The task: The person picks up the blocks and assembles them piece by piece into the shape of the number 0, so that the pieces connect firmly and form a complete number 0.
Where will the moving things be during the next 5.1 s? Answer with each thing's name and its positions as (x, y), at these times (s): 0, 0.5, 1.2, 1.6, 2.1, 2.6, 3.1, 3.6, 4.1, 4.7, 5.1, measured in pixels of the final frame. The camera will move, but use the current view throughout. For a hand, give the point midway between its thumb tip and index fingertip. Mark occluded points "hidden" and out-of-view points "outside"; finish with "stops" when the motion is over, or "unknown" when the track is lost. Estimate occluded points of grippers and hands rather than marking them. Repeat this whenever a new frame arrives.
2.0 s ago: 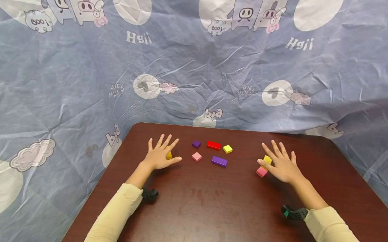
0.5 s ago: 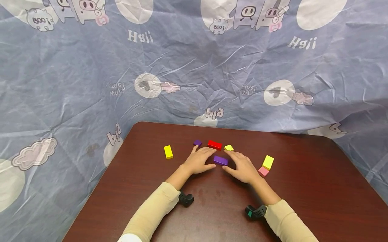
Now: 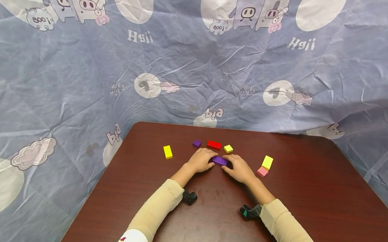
long purple block: (220, 161) (221, 162) (219, 173) (217, 181) (216, 185) stops
small pink block: (263, 172) (263, 172) (263, 172) (263, 172) (263, 172) (263, 172) (263, 172) (263, 172) (262, 171) (259, 170) (247, 170)
left hand: (221, 159) (220, 161) (218, 172) (216, 181) (215, 186) stops
right hand: (227, 162) (227, 163) (226, 173) (225, 182) (224, 186) (224, 187) (242, 177) (263, 172) (268, 171) (263, 171) (251, 172)

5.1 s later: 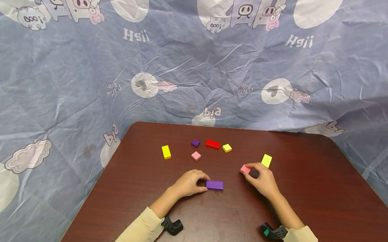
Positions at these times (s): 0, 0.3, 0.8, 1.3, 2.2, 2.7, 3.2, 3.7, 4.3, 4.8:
small pink block: (246, 169) (238, 171) (229, 179) (228, 180) stops
left hand: (213, 186) (213, 186) (213, 186) (213, 186) (213, 186) (213, 186) (213, 186) (211, 181) (202, 157) (203, 157)
right hand: (250, 171) (242, 173) (233, 180) (232, 182) (232, 182) (231, 181) (225, 182) stops

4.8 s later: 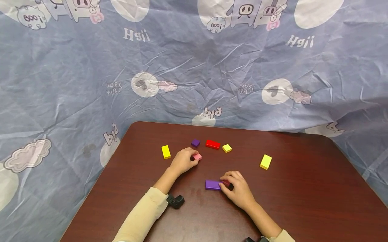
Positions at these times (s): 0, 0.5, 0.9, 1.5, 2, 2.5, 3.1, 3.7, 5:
small pink block: (198, 157) (199, 168) (200, 177) (200, 178) (201, 178) hidden hidden hidden hidden
left hand: (203, 157) (205, 169) (205, 177) (206, 179) (207, 179) (214, 185) stops
right hand: (224, 183) (224, 183) (224, 183) (224, 183) (224, 183) (224, 183) (229, 179) (263, 165) (270, 163)

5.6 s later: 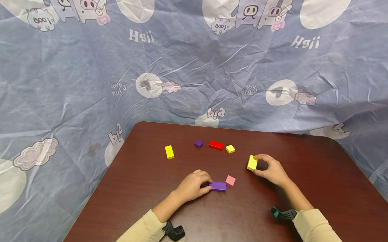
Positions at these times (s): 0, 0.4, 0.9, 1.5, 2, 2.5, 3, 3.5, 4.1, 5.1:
long yellow block: (252, 163) (243, 163) (233, 166) (231, 167) stops
right hand: (258, 165) (248, 165) (238, 168) (236, 169) (235, 169) (236, 170) (232, 176) stops

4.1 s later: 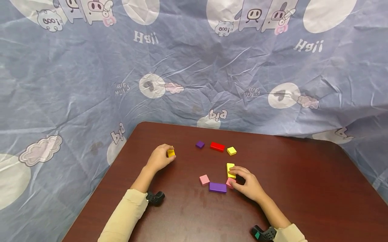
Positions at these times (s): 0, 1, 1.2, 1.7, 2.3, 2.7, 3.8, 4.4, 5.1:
long yellow block: (171, 153) (176, 153) (181, 154) (193, 158) (202, 164) (203, 166) stops
left hand: (179, 153) (180, 153) (185, 154) (198, 159) (206, 165) (207, 167) (210, 174) stops
right hand: (234, 179) (233, 179) (234, 179) (234, 179) (233, 179) (233, 179) (233, 179) (233, 178) (234, 152)

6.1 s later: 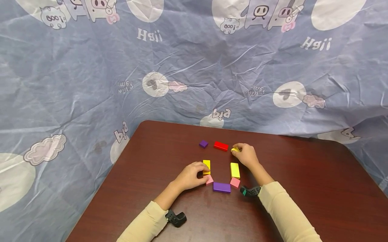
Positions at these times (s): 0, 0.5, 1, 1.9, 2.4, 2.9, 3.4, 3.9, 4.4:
small yellow block: (235, 150) (233, 156) (231, 158) stops
left hand: (214, 175) (214, 176) (214, 175) (214, 176) (214, 175) (213, 162) (210, 145) stops
right hand: (237, 150) (236, 155) (234, 157) (240, 162) stops

